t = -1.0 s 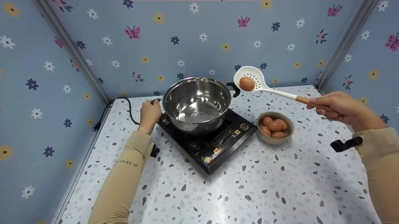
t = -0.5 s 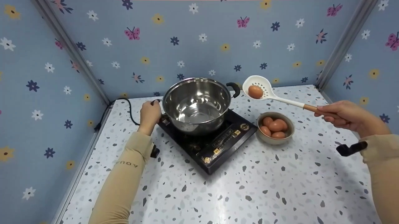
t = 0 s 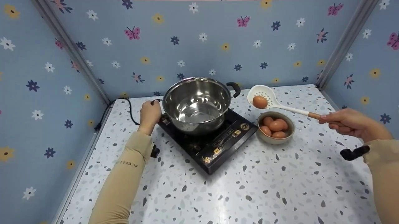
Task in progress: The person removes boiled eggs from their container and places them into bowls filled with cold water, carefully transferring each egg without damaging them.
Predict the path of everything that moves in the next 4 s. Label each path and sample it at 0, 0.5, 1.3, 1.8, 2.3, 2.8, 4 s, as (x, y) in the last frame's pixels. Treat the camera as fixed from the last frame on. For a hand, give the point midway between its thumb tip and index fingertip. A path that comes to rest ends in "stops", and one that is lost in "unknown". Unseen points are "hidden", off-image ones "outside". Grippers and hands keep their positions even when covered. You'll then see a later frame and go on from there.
white slotted spoon with wooden handle: (289, 109) (296, 116) (302, 113) (302, 107) (300, 100) (295, 108) hidden
brown egg: (260, 102) (267, 111) (270, 117) (264, 121) stops
right hand: (315, 116) (323, 122) (327, 122) (325, 118) (315, 114) (302, 120) unknown

